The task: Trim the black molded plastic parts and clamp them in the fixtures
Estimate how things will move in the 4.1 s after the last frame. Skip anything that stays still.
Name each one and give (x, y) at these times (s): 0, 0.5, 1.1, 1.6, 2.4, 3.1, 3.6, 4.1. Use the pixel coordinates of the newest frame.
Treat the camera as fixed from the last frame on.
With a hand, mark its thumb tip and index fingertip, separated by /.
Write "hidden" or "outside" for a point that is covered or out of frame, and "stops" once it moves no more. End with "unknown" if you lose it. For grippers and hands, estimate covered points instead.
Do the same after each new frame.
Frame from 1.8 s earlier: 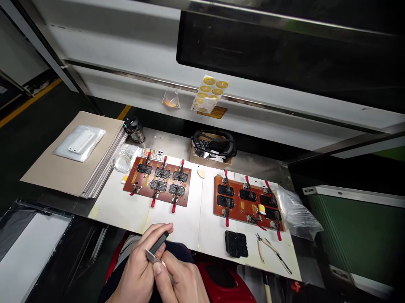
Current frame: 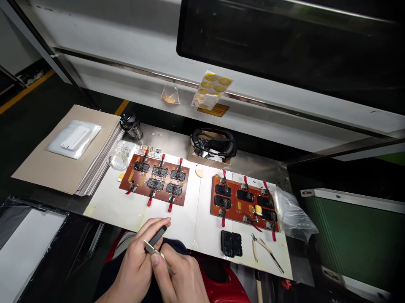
utility knife: (154, 252) (157, 247) (182, 227) (180, 224) (145, 252) (143, 248) (151, 242) (191, 223)
black molded plastic cover: (156, 238) (155, 237) (153, 238) (153, 224) (148, 239) (145, 239) (150, 238) (160, 244)
left hand: (161, 236)/(169, 220) (157, 238)/(169, 221) (161, 234)/(168, 220) (154, 224)/(151, 214) (157, 235)/(165, 226) (155, 234)/(161, 229) (159, 235)/(166, 228) (169, 239)/(175, 228)
right hand: (155, 254)/(160, 270) (157, 249)/(163, 266) (168, 232)/(172, 222) (167, 222)/(170, 211) (145, 256)/(146, 265) (143, 254)/(144, 261) (153, 248)/(151, 254) (189, 229)/(184, 239)

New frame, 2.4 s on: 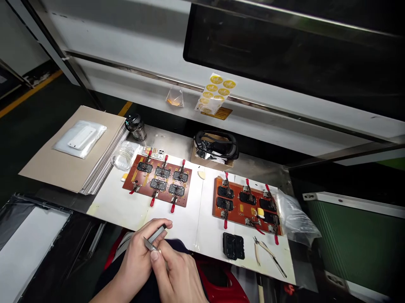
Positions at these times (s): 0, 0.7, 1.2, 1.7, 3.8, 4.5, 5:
utility knife: (153, 248) (150, 245) (159, 239) (198, 222) hidden hidden (203, 219)
black molded plastic cover: (156, 236) (153, 235) (159, 234) (167, 240) hidden hidden hidden
black molded plastic cover: hidden hidden hidden hidden outside outside (367, 272)
left hand: (165, 232)/(172, 224) (163, 231)/(169, 226) (167, 232)/(173, 226) (176, 237)/(182, 226) unknown
right hand: (154, 252)/(154, 261) (152, 249)/(152, 257) (162, 244)/(159, 251) (196, 227)/(190, 237) outside outside (329, 255)/(317, 249)

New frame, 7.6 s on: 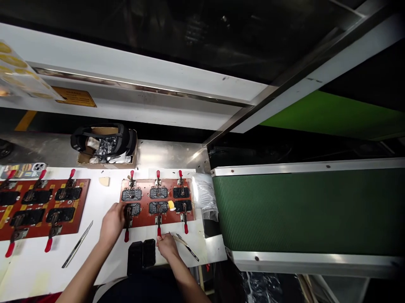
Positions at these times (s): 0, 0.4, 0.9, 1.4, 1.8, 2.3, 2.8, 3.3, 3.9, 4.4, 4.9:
black molded plastic cover: (132, 210) (132, 210) (131, 209) (96, 225) (120, 248) (121, 258) (127, 252) (144, 274) (135, 252) (138, 248) (138, 248)
cream-handled cutting pliers: (178, 239) (178, 239) (178, 239) (165, 248) (123, 270) (125, 276) (132, 270) (171, 248) (176, 241) stops
left hand: (127, 208)/(130, 204) (122, 213)/(128, 204) (121, 214)/(126, 207) (95, 235)/(100, 230) (114, 267)/(123, 255) (119, 278)/(125, 268) (124, 271)/(127, 264) (149, 294)/(148, 286) (133, 264)/(132, 250) (70, 276)/(68, 284) outside

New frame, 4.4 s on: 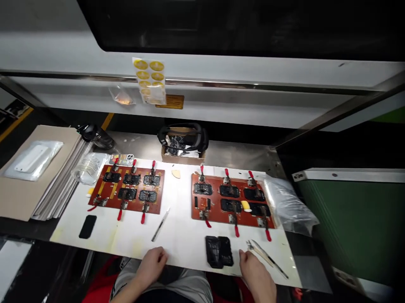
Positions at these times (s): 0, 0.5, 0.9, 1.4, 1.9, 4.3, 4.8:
black molded plastic cover: (88, 226) (88, 221) (83, 222) outside outside (86, 220) (86, 220)
black molded plastic cover: hidden hidden hidden hidden hidden outside (96, 244)
left hand: (167, 253)/(165, 260) (88, 223)/(85, 217) (77, 223)/(79, 221) outside/(3, 238) outside (229, 254)/(220, 254) (88, 229)/(110, 237)
right hand: (240, 250)/(239, 260) (102, 231)/(105, 235) (100, 234)/(101, 238) outside outside (365, 269)/(338, 250) (114, 231)/(113, 238)

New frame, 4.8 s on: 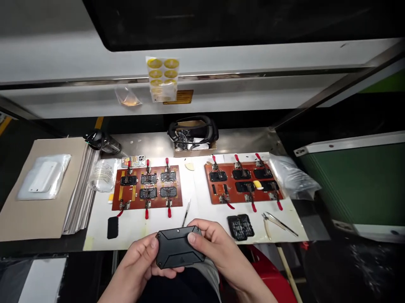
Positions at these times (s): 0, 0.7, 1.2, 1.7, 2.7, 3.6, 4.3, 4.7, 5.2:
black molded plastic cover: (180, 247) (92, 267) (133, 210) (125, 193) stops
black molded plastic cover: (168, 176) (168, 176) (168, 176) (168, 176) (168, 176) (168, 176) (152, 202) (129, 257) (112, 268)
left hand: (161, 236)/(176, 238) (30, 302)/(94, 234) (109, 204)/(120, 214) (119, 194)/(121, 185) (119, 195)/(122, 186) (162, 178)/(167, 172) (149, 205)/(149, 196) (124, 267)/(132, 236) (111, 267)/(124, 248)
right hand: (189, 234)/(184, 239) (109, 288)/(88, 276) (137, 205)/(141, 209) (128, 192)/(132, 194) (117, 216)/(116, 222) unknown

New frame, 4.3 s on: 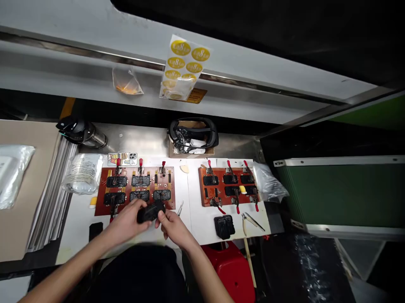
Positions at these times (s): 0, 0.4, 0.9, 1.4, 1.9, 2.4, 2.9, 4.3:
utility knife: (180, 210) (180, 210) (180, 210) (181, 222) outside outside outside outside
black molded plastic cover: (151, 212) (129, 288) outside outside outside outside outside outside
left hand: (149, 218)/(148, 207) outside/(136, 265) outside/(125, 278) outside outside/(113, 298) outside/(105, 299) outside/(107, 302) outside
right hand: (162, 209)/(160, 222) (128, 292)/(136, 302) (177, 221)/(177, 238) (179, 220)/(178, 221) outside outside outside outside

